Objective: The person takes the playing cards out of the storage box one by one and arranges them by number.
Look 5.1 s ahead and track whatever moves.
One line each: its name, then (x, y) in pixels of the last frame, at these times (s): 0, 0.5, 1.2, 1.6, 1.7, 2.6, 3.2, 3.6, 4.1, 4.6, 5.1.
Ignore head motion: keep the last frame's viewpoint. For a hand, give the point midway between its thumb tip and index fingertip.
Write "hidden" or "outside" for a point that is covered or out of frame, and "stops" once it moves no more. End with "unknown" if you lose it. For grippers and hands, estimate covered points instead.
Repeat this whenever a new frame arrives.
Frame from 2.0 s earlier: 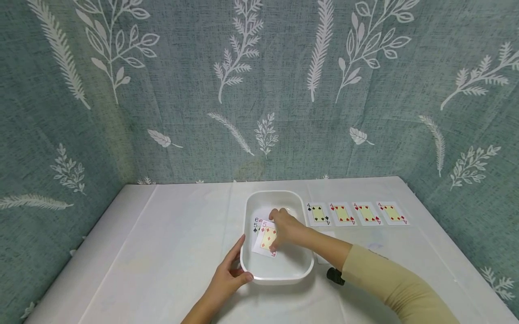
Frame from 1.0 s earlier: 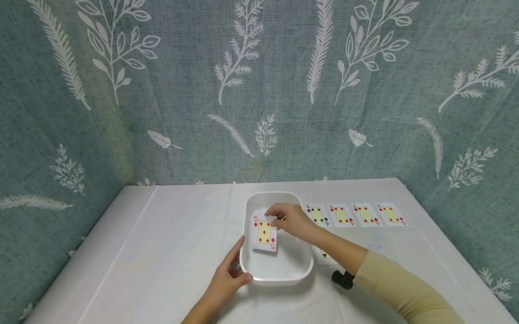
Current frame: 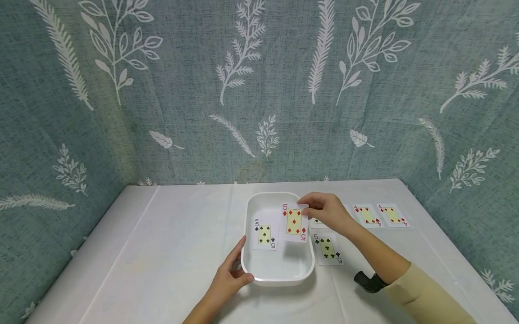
five of diamonds playing card: (294, 222) (314, 221) (339, 228) (354, 235) (356, 238) (359, 244) (356, 246) (358, 248) (357, 248) (354, 241) (354, 241)
right hand: (293, 208) (312, 207) (335, 211) (348, 219) (351, 221) (351, 232) (348, 234) (348, 236) (348, 236) (337, 229) (323, 220)

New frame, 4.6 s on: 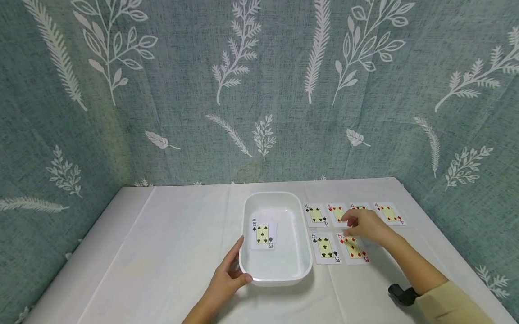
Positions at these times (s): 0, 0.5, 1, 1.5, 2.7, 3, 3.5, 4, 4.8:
five of spades playing card: (262, 234) (262, 234) (262, 234) (262, 234) (262, 234) (263, 235) (264, 237) (261, 227) (264, 223)
right hand: (335, 228) (320, 219) (303, 214) (284, 216) (257, 229) (259, 232) (263, 229) (259, 219) (261, 212)

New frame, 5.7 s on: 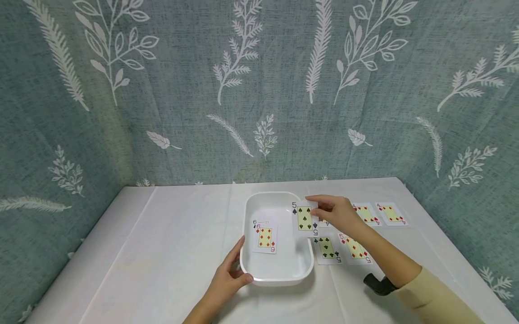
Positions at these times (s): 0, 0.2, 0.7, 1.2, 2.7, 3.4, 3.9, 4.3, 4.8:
five of spades playing card: (305, 219) (315, 218) (336, 221) (358, 225) (385, 245) stops
right hand: (301, 205) (312, 205) (332, 207) (352, 210) (376, 232) (377, 236) (375, 234) (365, 223) (345, 216)

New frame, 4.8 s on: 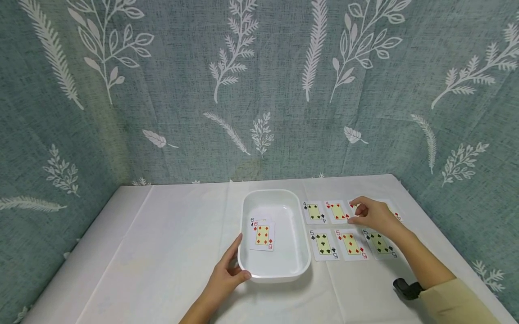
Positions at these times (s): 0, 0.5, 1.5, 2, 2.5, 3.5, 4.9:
six of diamonds playing card: (262, 235) (262, 235) (262, 235) (262, 235) (262, 235) (262, 226) (305, 246)
right hand: (342, 213) (323, 208) (276, 209) (261, 221) (259, 232) (260, 215) (304, 231)

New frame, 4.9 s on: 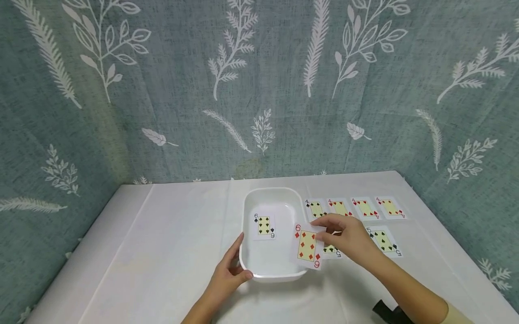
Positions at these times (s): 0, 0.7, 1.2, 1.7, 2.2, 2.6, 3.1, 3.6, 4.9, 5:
six of diamonds playing card: (307, 247) (339, 280) (338, 285) stops
right hand: (305, 230) (332, 259) (330, 267) (329, 269) (329, 271) (330, 273) (325, 268) (308, 247) (266, 219) (265, 218)

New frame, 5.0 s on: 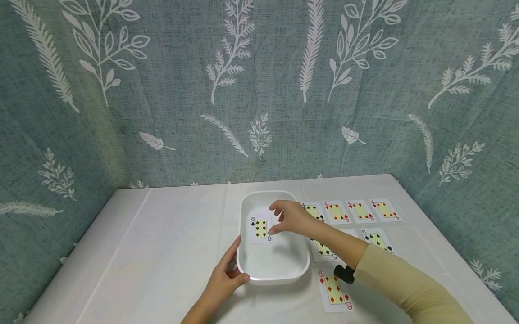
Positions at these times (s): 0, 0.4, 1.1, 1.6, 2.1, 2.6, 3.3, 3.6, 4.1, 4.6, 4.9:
six of spades playing card: (260, 229) (260, 229) (262, 231) (259, 233) (257, 228) (267, 225) (300, 232) (317, 242) (349, 264) (367, 280) (372, 285)
right hand: (262, 221) (256, 223) (257, 229) (254, 224) (251, 216) (262, 212) (296, 220) (313, 228) (342, 247) (357, 262) (362, 267)

